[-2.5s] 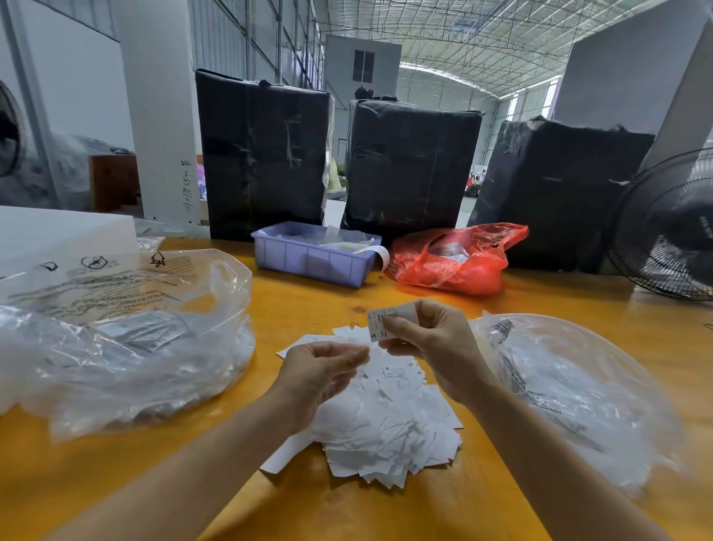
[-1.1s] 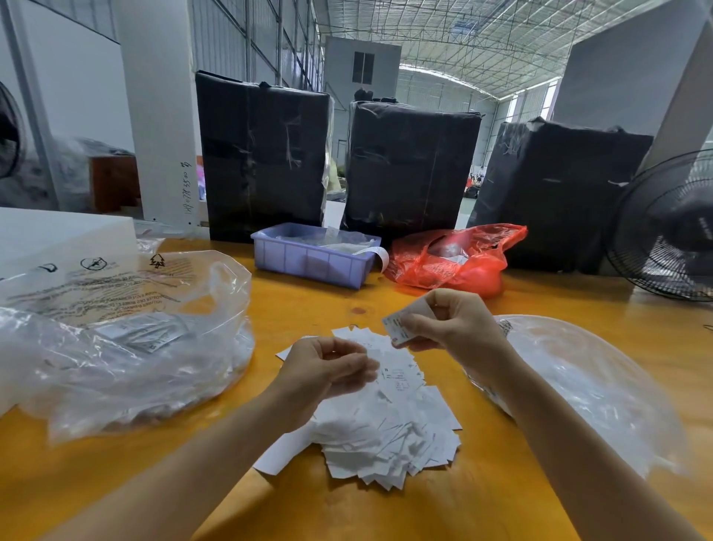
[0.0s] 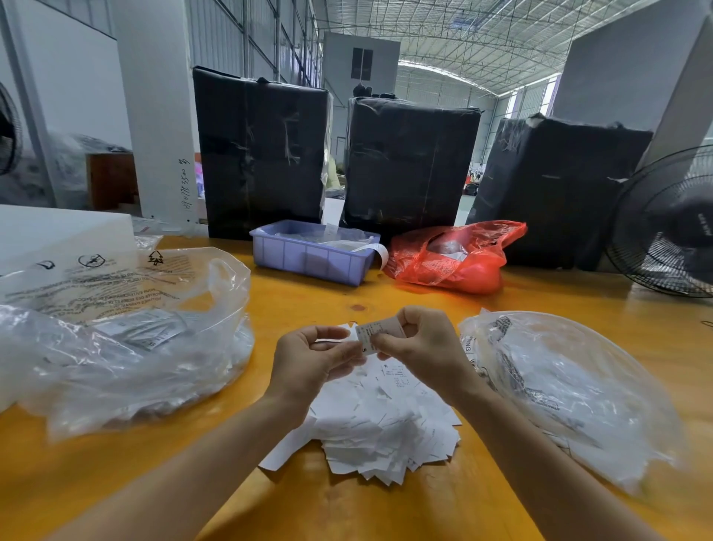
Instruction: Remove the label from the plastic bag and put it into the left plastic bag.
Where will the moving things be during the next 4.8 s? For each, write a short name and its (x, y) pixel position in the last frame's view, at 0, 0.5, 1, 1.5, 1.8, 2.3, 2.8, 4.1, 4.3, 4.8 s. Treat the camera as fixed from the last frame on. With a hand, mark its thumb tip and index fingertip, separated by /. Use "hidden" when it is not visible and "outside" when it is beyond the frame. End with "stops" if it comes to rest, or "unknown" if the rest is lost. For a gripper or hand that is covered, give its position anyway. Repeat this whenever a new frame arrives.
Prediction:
small white printed label: (379, 334) (377, 345) (353, 356) (352, 357) (351, 348) (150, 322) hidden hidden hidden hidden
left hand: (362, 344)/(350, 333) (365, 346)/(355, 338) (357, 334)/(354, 338) (353, 320)/(357, 340) (353, 338)/(347, 341) (112, 308)/(115, 307) (312, 315)/(314, 305) (345, 345)/(346, 349) (349, 352)/(346, 356) (355, 362)/(352, 363)
right hand: (376, 336)/(385, 335) (368, 342)/(365, 349) (353, 365)/(353, 318) (366, 345)/(363, 342) (377, 335)/(374, 323) (554, 363)/(550, 363) (537, 380)/(537, 370) (406, 349)/(399, 344) (385, 378)/(407, 378) (368, 380)/(397, 370)

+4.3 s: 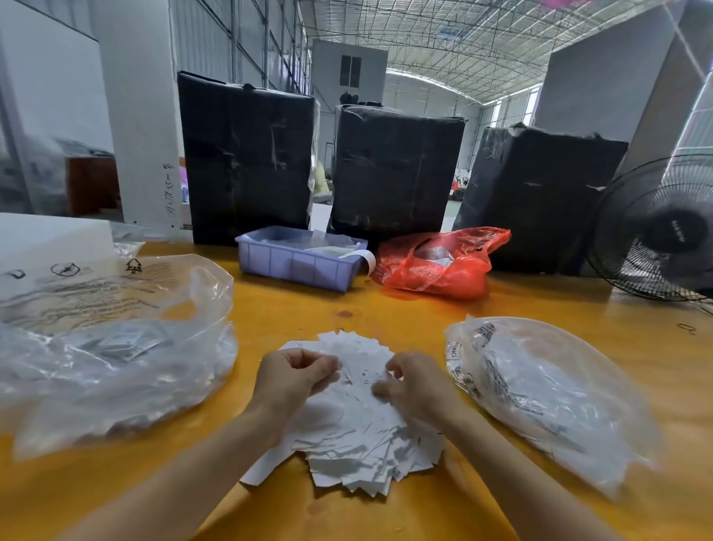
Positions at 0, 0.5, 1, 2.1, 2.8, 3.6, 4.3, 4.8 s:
small white printed label: hidden hidden (376, 342) (381, 385) (384, 349) (374, 382) (333, 378) (338, 362)
left hand: (334, 360)/(331, 365) (340, 370)/(337, 371) (349, 379)/(346, 369) (364, 369)/(369, 373) (360, 362)/(365, 363) (367, 367)/(373, 372) (339, 343)/(345, 351) (346, 336)/(345, 350)
right hand: (371, 386)/(393, 386) (353, 388)/(383, 378) (377, 329)/(374, 332) (371, 357)/(365, 365) (380, 325)/(379, 330) (353, 358)/(357, 348) (341, 352)/(338, 344) (360, 350)/(358, 345)

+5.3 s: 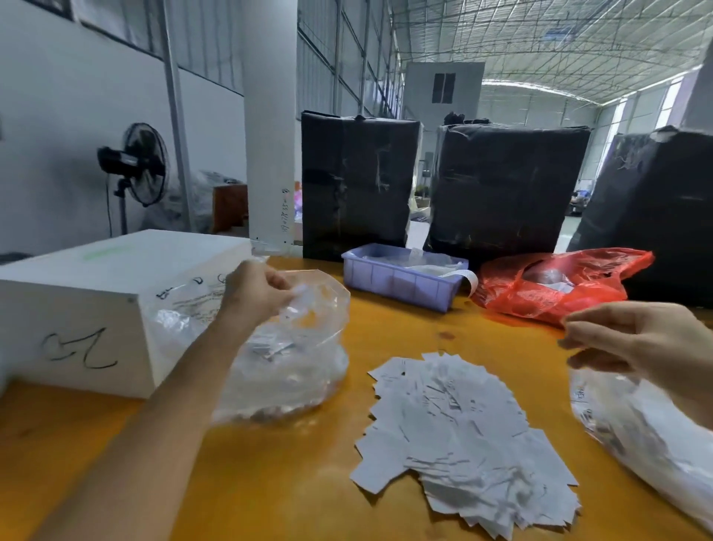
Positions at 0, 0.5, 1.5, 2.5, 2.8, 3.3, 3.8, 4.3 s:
small white printed label: hidden hidden hidden hidden hidden hidden (498, 405) (487, 379)
left hand: (298, 292)/(295, 293) (285, 297)/(276, 285) (458, 450)/(474, 441) (485, 428)/(483, 414) (429, 369)/(434, 384) (439, 386)/(432, 388) (445, 388)/(436, 390) (456, 398)/(450, 390)
right hand: (562, 332)/(557, 326) (671, 457)/(683, 450) (712, 442)/(708, 434) (482, 394)/(479, 401) (496, 391)/(498, 401) (484, 439)/(499, 390) (513, 398)/(508, 393) (506, 378)/(489, 371)

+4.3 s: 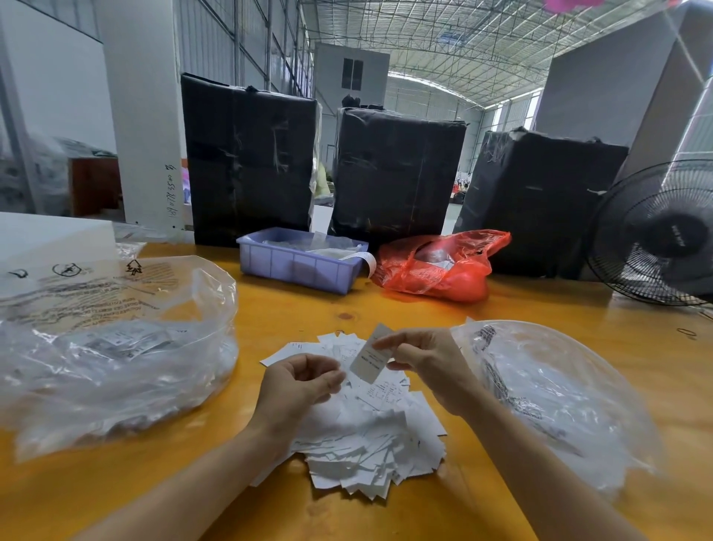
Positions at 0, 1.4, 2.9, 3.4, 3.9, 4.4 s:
small white printed label: (372, 354) (371, 348) (368, 349) (361, 370) (352, 362) (327, 387)
left hand: (345, 375)/(339, 369) (344, 373)/(336, 364) (343, 371)/(335, 361) (338, 369)/(334, 362) (347, 373)/(339, 362) (333, 347)/(343, 363)
right hand: (390, 350)/(373, 346) (365, 351)/(370, 345) (363, 350)/(367, 349) (354, 375)/(355, 370) (364, 352)/(370, 336) (332, 357)/(330, 369)

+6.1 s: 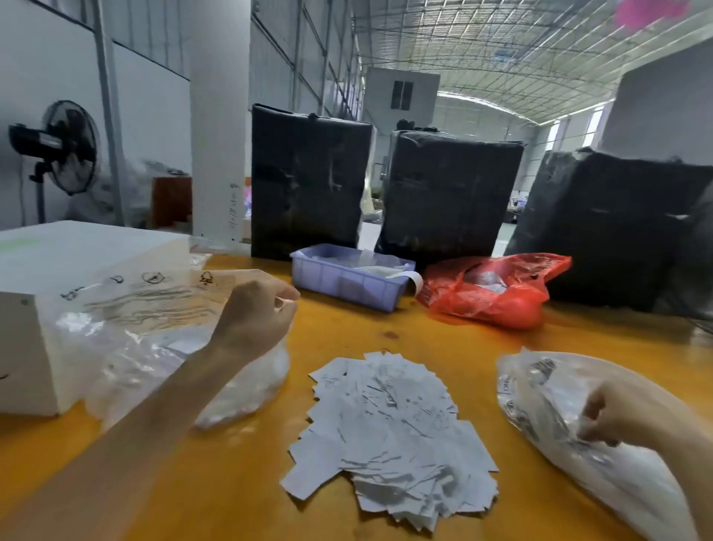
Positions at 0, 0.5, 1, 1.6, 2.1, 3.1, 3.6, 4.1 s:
small white printed label: hidden hidden hidden hidden (436, 416) (416, 364) stops
left hand: (296, 300)/(302, 288) (418, 401)/(427, 397) (433, 414)/(414, 386) (393, 389)/(386, 391) (398, 400)/(389, 386) (409, 399)/(391, 376) stops
right hand: (569, 443)/(597, 449) (540, 355)/(545, 367) (410, 419)/(420, 434) (435, 412)/(407, 380) (437, 396)/(437, 398) (415, 370)/(417, 368) stops

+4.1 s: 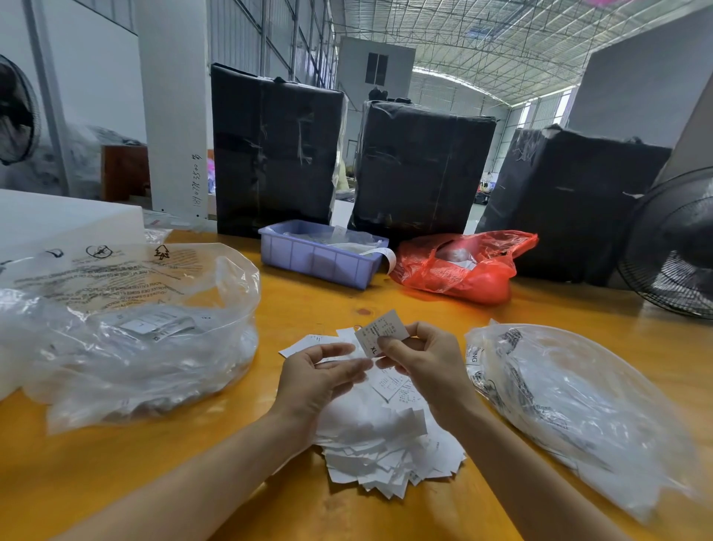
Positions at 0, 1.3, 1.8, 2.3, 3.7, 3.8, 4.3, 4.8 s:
small white printed label: (381, 335) (345, 367) (355, 363) (357, 367) hidden hidden hidden hidden
left hand: (373, 366)/(356, 348) (337, 333)/(337, 344) (350, 330)/(353, 339) (352, 338)/(353, 343) unknown
right hand: (379, 340)/(383, 338) (345, 368)/(353, 321) (362, 359)/(359, 332) (373, 354)/(369, 343) unknown

